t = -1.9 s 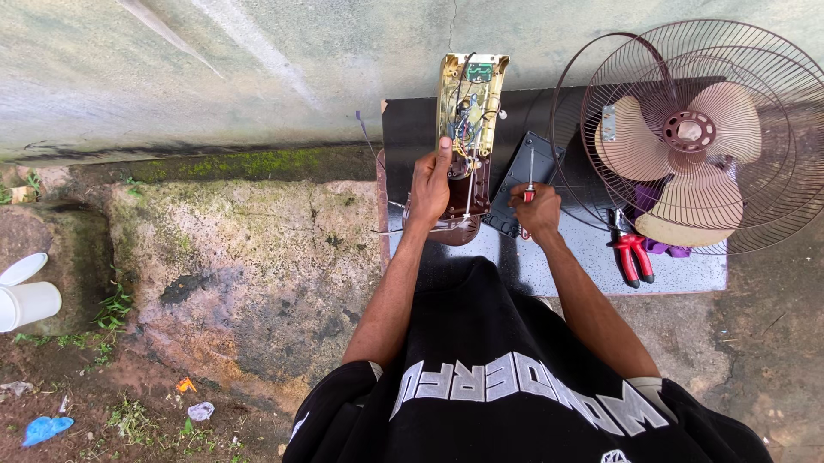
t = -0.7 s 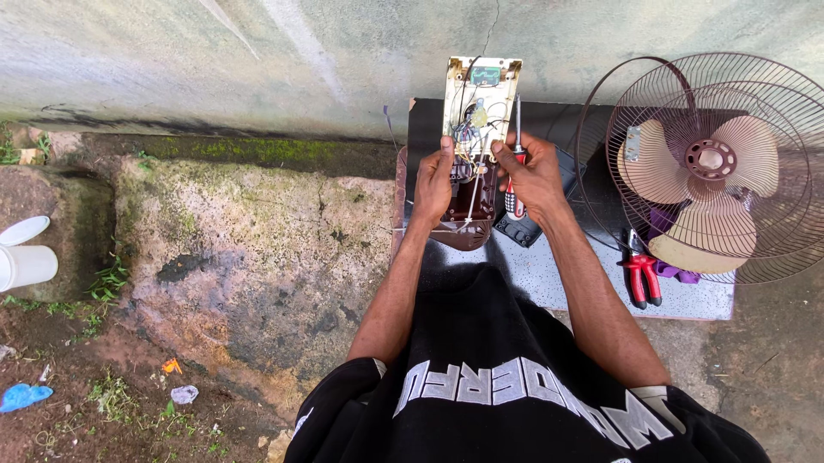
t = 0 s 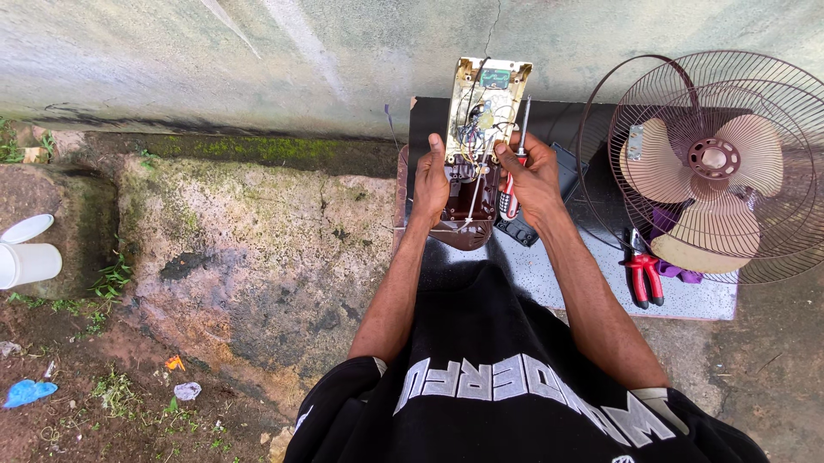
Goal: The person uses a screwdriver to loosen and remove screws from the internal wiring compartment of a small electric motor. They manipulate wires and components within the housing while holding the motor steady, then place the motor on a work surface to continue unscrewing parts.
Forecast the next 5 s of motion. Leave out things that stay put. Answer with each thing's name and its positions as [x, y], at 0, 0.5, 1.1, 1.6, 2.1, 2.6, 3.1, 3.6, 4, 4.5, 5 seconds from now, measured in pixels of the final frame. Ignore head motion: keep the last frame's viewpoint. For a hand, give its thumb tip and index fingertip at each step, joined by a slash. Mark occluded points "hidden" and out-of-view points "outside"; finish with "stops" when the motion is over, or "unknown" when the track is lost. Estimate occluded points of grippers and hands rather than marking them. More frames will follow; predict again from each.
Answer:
red and white screwdriver: [519, 165] [520, 163] [522, 162] [524, 163] [523, 165] [538, 175] [533, 189] [528, 204] [532, 202] [544, 194] [539, 167]
brown fan motor housing: [466, 206] [466, 204] [466, 204] [467, 204] [466, 204] [466, 203] [467, 201] [467, 200] [464, 195] [463, 188] [464, 187]
gold control panel with circuit board: [487, 109] [492, 109] [492, 109] [497, 111] [503, 113] [527, 124] [540, 169] [537, 185] [536, 175] [530, 150] [519, 121]
left hand: [432, 140]/[439, 174] [438, 141]/[438, 176] [438, 140]/[438, 177] [440, 139]/[438, 175] [443, 139]/[455, 174] [457, 143]/[471, 149] [456, 144]/[472, 145] [451, 142]/[467, 143] [444, 136]/[460, 134] [431, 136]/[446, 129] [426, 136]/[440, 131]
right hand: [497, 145]/[498, 148] [499, 148]/[500, 149] [500, 149]/[500, 147] [502, 149]/[503, 148] [505, 149]/[504, 148] [516, 152]/[522, 156] [533, 163]/[535, 149] [555, 173]/[536, 148] [540, 175]/[533, 153] [564, 183]/[549, 168] [574, 129]/[540, 121]

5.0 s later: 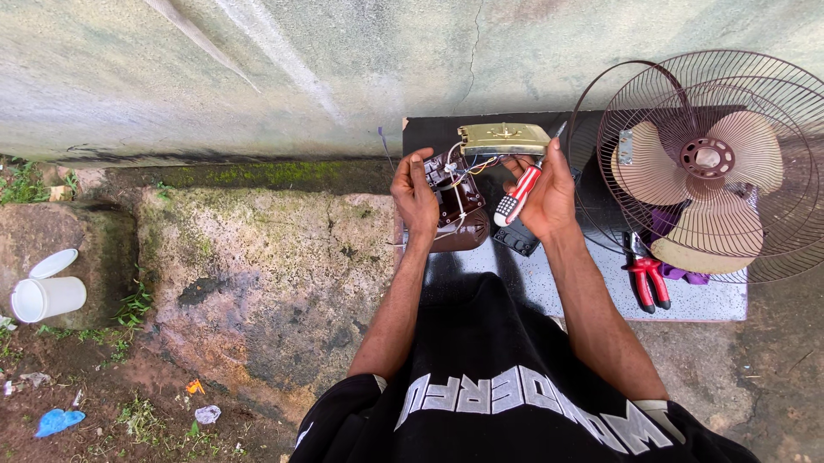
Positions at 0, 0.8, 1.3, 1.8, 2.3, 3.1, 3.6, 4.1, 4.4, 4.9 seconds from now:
gold control panel with circuit board: [505, 139] [494, 129] [493, 145] [488, 153] [474, 149] [491, 132] [486, 141] [478, 140] [481, 138] [475, 142]
left hand: [416, 159]/[430, 153] [442, 168]/[438, 157] [450, 186]/[452, 155] [451, 191]/[458, 159] [450, 185]/[452, 157] [442, 182]/[441, 157] [446, 195]/[445, 154] [449, 186]/[444, 145] [449, 184]/[447, 144] [441, 183]/[443, 142]
right hand: [558, 144]/[527, 137] [545, 140]/[513, 138] [533, 150]/[511, 154] [526, 157]/[505, 165] [499, 173]/[506, 157] [513, 151]/[519, 149] [508, 154]/[514, 155] [498, 172]/[510, 155] [493, 173]/[518, 145] [487, 178]/[508, 153]

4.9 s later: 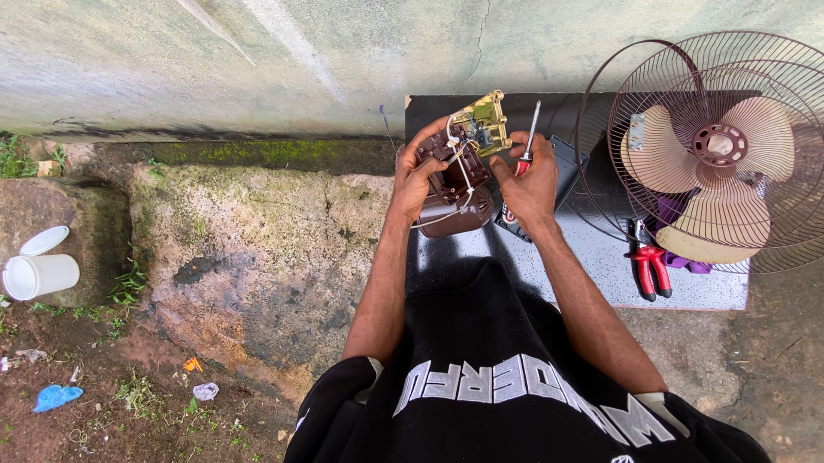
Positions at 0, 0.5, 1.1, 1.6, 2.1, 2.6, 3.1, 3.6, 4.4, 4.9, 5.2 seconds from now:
red and white screwdriver: [524, 163] [506, 164] [492, 187] [496, 187] [499, 185] [494, 176] [502, 170] [506, 164] [517, 145] [530, 146] [527, 148]
brown fan motor housing: [456, 188] [454, 186] [448, 184] [450, 187] [452, 187] [449, 182] [457, 177] [459, 173] [476, 171] stops
gold control panel with circuit board: [480, 125] [474, 118] [471, 115] [475, 119] [478, 118] [472, 107] [489, 101] [500, 102] stops
left hand: [444, 166]/[447, 124] [443, 163]/[446, 122] [440, 164]/[441, 118] [439, 166]/[444, 120] [442, 166]/[447, 121] [444, 143]/[440, 107] [453, 134]/[452, 100] [455, 131]/[453, 99] [505, 142]/[483, 110] [503, 135]/[491, 119] [503, 137]/[489, 124]
right hand: [492, 163]/[514, 137] [481, 168]/[488, 151] [467, 191]/[465, 181] [471, 191]/[469, 183] [472, 190]/[470, 183] [470, 181]/[467, 162] [479, 157]/[475, 155] [485, 158]/[480, 148] [508, 148]/[511, 135] [512, 141]/[509, 136] [511, 139]/[509, 137]

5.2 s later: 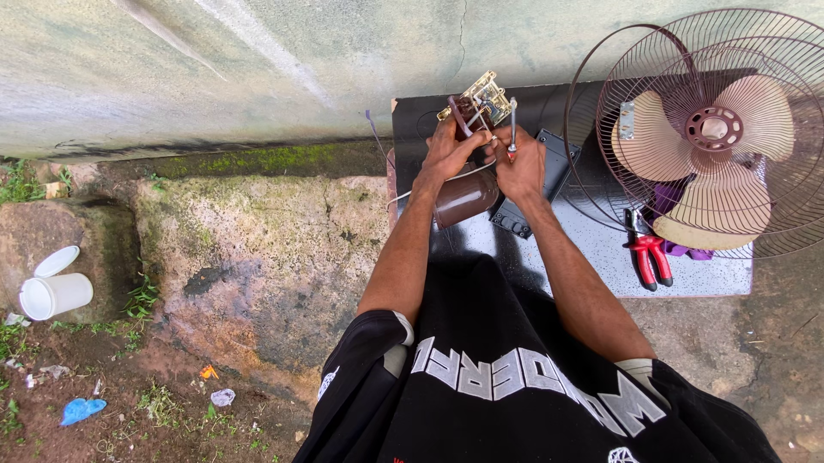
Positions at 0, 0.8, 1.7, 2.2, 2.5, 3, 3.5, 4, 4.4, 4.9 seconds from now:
red and white screwdriver: [511, 148] [514, 148] [519, 151] [516, 160] [514, 160] [525, 158] [520, 159] [513, 166] [507, 156] [515, 161]
brown fan motor housing: [465, 172] [463, 176] [464, 175] [462, 178] [461, 176] [463, 177] [465, 176] [461, 182] [461, 187] [464, 190]
gold control panel with circuit board: [483, 99] [488, 106] [494, 101] [492, 106] [492, 104] [494, 105] [491, 104] [491, 102] [471, 115] [491, 118]
left hand: [487, 138]/[474, 125] [491, 149]/[472, 125] [492, 154]/[473, 125] [487, 150]/[469, 124] [483, 148]/[463, 117] [488, 147]/[471, 124] [490, 145]/[468, 121] [471, 146]/[455, 128] [477, 174]/[452, 131] [489, 186]/[461, 139]
right hand: [494, 141]/[492, 139] [495, 139]/[491, 150] [498, 140]/[492, 151] [498, 147]/[489, 149] [485, 158]/[489, 144] [497, 156]/[504, 139] [493, 159]/[494, 146] [491, 161]/[487, 160] [482, 151]/[484, 152] [484, 161]/[485, 159]

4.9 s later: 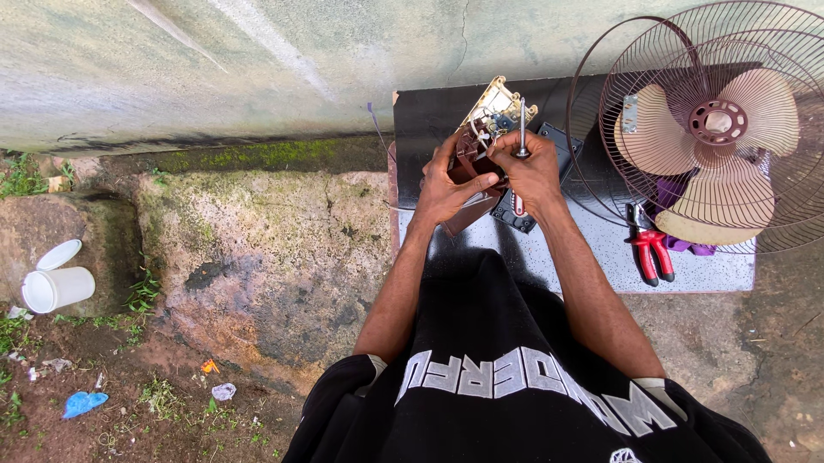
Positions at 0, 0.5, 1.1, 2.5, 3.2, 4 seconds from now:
red and white screwdriver: [521, 153] [525, 152] [537, 148] [556, 114] [563, 100] [496, 173]
brown fan motor housing: [470, 183] [469, 181] [469, 181] [469, 178] [463, 176] [455, 173]
gold control panel with circuit board: [498, 109] [495, 111] [495, 109] [509, 111] [515, 124] [511, 123]
left hand: [496, 179]/[467, 131] [498, 178]/[466, 128] [481, 158]/[465, 118] [478, 136]/[475, 122] [485, 117]/[473, 129] [419, 165]/[407, 161]
right hand: [490, 153]/[491, 151] [496, 156]/[501, 153] [530, 123]/[525, 114] [532, 117]/[547, 111] [552, 108]/[561, 101] [470, 192]/[490, 171]

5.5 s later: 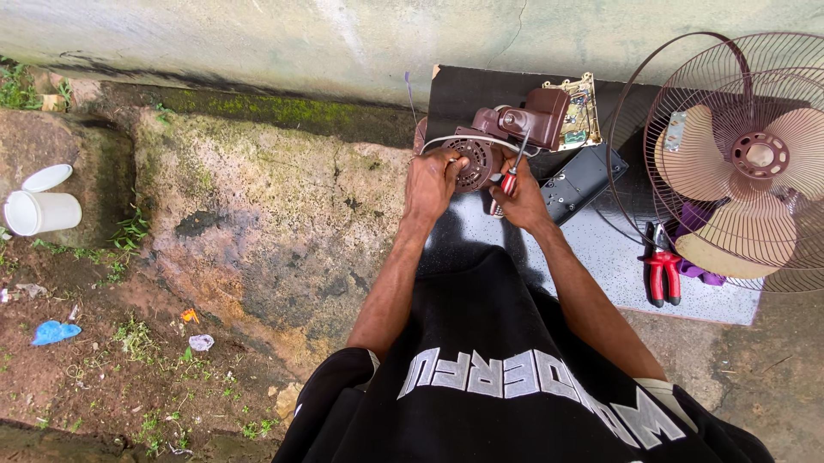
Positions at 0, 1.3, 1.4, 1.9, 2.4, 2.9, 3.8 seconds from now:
red and white screwdriver: [510, 177] [513, 162] [514, 159] [535, 146] [563, 144] [507, 172] [523, 185]
brown fan motor housing: [489, 148] [478, 145] [478, 146] [488, 155] [478, 157] stops
gold control panel with circuit board: [574, 113] [568, 100] [566, 100] [576, 113] [574, 126] [573, 138] [547, 82]
left hand: [464, 161]/[458, 157] [483, 181]/[428, 131] [482, 183]/[427, 134] [482, 188]/[453, 134] [476, 195]/[439, 130] [474, 194]/[433, 134] [484, 197]/[444, 154]
right hand: [492, 190]/[503, 165] [485, 164]/[508, 167] [488, 160]/[504, 157] [521, 133]/[524, 136] [553, 140]/[562, 134] [493, 176]/[494, 167] [508, 155]/[499, 160]

